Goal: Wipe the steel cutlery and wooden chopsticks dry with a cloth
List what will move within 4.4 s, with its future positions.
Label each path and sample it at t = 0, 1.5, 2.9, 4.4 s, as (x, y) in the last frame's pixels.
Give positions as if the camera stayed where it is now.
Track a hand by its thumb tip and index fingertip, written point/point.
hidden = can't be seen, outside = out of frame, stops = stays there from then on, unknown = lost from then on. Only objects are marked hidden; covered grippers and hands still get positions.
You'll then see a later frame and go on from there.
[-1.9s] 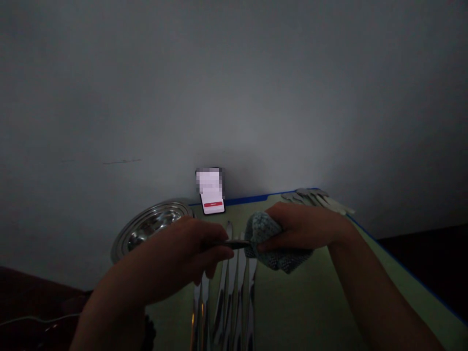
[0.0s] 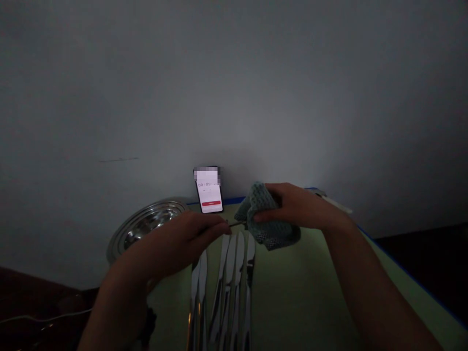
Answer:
blue-green knitted cloth: (265, 218) (266, 194) (250, 204) (255, 193)
steel spoon: (238, 224) (225, 194) (230, 204) (241, 222)
left hand: (229, 228)/(230, 239) (212, 202)/(216, 216) (227, 209)/(226, 224) (239, 261)/(239, 257)
right hand: (255, 220)/(252, 207) (275, 167)/(260, 173) (240, 199)/(242, 201) (257, 174)/(251, 182)

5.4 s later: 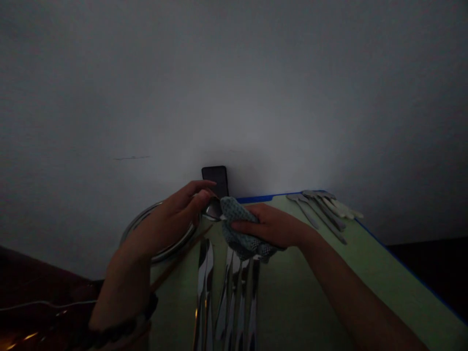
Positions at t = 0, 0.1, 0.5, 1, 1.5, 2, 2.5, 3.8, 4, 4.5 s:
blue-green knitted cloth: (245, 231) (262, 213) (267, 210) (262, 215) (256, 229) stops
steel spoon: (222, 215) (245, 196) (250, 193) (243, 198) (232, 220) stops
left hand: (208, 192)/(214, 187) (213, 200)/(217, 202) unknown
right hand: (234, 225)/(236, 232) (249, 206)/(254, 216) (255, 201)/(263, 211) (250, 207)/(256, 216) (243, 229)/(243, 233) (245, 231)/(245, 235) (244, 227)/(246, 232) (240, 226)/(239, 228) (242, 226)/(241, 229) (243, 227)/(243, 230)

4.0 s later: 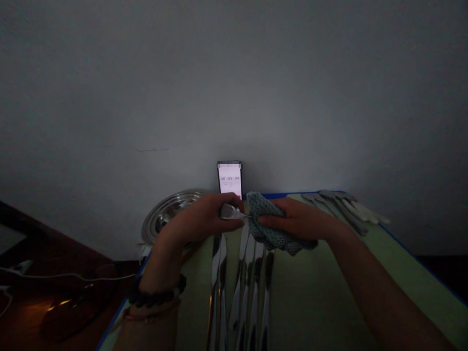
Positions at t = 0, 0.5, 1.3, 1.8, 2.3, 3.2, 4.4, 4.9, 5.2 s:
blue-green knitted cloth: (274, 224) (276, 224) (287, 216) (276, 219) (288, 216) (279, 218) (291, 213) (282, 213) (280, 213)
steel spoon: (245, 215) (248, 215) (251, 207) (247, 207) (251, 206) stops
left hand: (243, 222)/(244, 213) (241, 221)/(243, 212) (236, 214)/(234, 203) (245, 218)/(242, 202) (236, 213)/(234, 201) (244, 217)/(244, 204) (232, 219)/(234, 205) (247, 216)/(247, 196) (245, 218)/(244, 196)
right hand: (259, 221)/(257, 223) (260, 221)/(259, 225) (270, 213)/(271, 219) (262, 211)/(264, 216) (272, 207)/(274, 217) (264, 213)/(269, 220) (274, 210)/(277, 218) (265, 209)/(268, 218) (262, 210)/(263, 218)

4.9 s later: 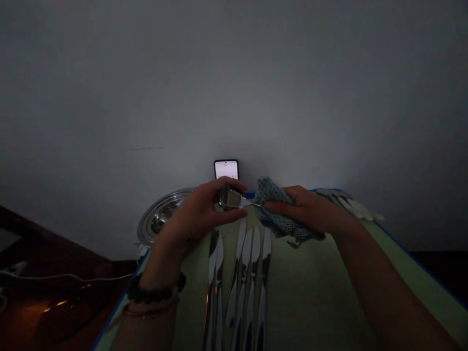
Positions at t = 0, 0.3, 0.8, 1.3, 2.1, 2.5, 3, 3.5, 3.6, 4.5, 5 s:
blue-green knitted cloth: (280, 212) (279, 211) (283, 208) (285, 182) (272, 200) (274, 205) (273, 199) (272, 206) (272, 212) (278, 207) (286, 226)
steel spoon: (253, 204) (251, 204) (240, 189) (224, 201) (242, 223) (250, 207) (250, 203) (251, 207) (250, 213) (248, 208) (243, 195)
left hand: (245, 214)/(245, 194) (244, 216)/(242, 194) (233, 184)/(230, 168) (229, 187)/(230, 191) (251, 218)/(245, 210) (245, 210)/(238, 226) (246, 205)/(241, 221) (246, 209)/(241, 225) (247, 214)/(241, 229) (241, 210)/(233, 228) (234, 199)/(230, 213)
right hand: (263, 207)/(267, 216) (261, 208)/(262, 216) (268, 208)/(264, 213) (285, 168)/(271, 179) (261, 201)/(260, 202) (260, 207)/(260, 200) (259, 194)/(266, 202) (257, 207)/(260, 207) (259, 216)/(258, 212) (267, 204)/(263, 208) (274, 224)/(269, 218)

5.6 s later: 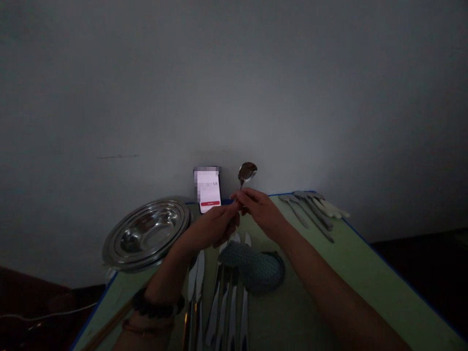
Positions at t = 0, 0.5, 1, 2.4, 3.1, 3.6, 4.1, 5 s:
blue-green knitted cloth: (255, 266) (255, 266) (255, 266) (255, 266) (256, 239) (254, 244) (251, 245) (251, 240)
steel spoon: (241, 189) (310, 211) (293, 202) hidden (295, 213) stops
wooden chopstick: (115, 323) (115, 323) (115, 323) (115, 323) (115, 323) (115, 323) (153, 282) (163, 303)
wooden chopstick: (112, 321) (112, 321) (112, 321) (112, 321) (112, 321) (112, 321) (140, 290) (183, 275)
left hand: (239, 203)/(237, 227) (258, 239)/(253, 243) (259, 251)/(254, 249) (244, 246)/(239, 248) (248, 291)/(237, 256) (233, 301)/(229, 263) (184, 293)/(179, 283) (232, 307)/(229, 267)
right hand: (236, 192)/(230, 200) (300, 196)/(297, 202) (298, 205)/(296, 207) (279, 205)/(282, 200) (258, 231)/(255, 224) (257, 238)/(255, 231) (255, 241)/(253, 236) (254, 235)/(254, 222)

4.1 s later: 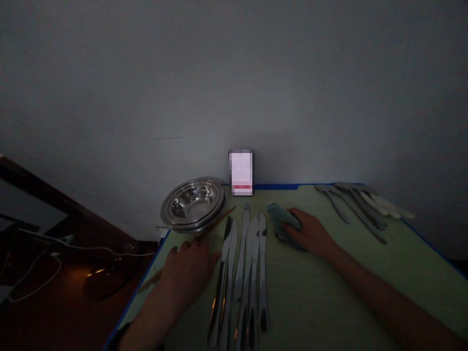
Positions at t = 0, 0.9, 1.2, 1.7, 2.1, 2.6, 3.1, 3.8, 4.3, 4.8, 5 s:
blue-green knitted cloth: (284, 224) (284, 220) (281, 219) (282, 220) (292, 210) (290, 213) (300, 214) (285, 209) (298, 210) (303, 212) (302, 213)
wooden chopstick: (197, 239) (202, 259) (202, 259) (202, 259) (225, 223) (227, 225) (270, 221) (280, 228) (287, 237) (298, 242) (297, 243)
wooden chopstick: (192, 241) (223, 236) stops
left hand: (219, 254)/(215, 246) (260, 276)/(258, 242) (266, 262)/(263, 230) (242, 245)/(238, 223) (214, 241)/(228, 218) (218, 241)/(218, 242) (267, 227)/(268, 223) (280, 230)/(276, 234) (288, 246)/(287, 243) (304, 287)/(309, 271) (305, 281)/(309, 272)
right hand: (285, 224)/(282, 219) (285, 218)/(285, 205) (283, 220)/(281, 210) (283, 221)/(282, 210) (297, 207)/(296, 215) (293, 208)/(292, 208) (301, 205)/(292, 200) (292, 212)/(285, 211) (296, 203)/(293, 206) (300, 203)/(298, 207) (297, 204)/(297, 209)

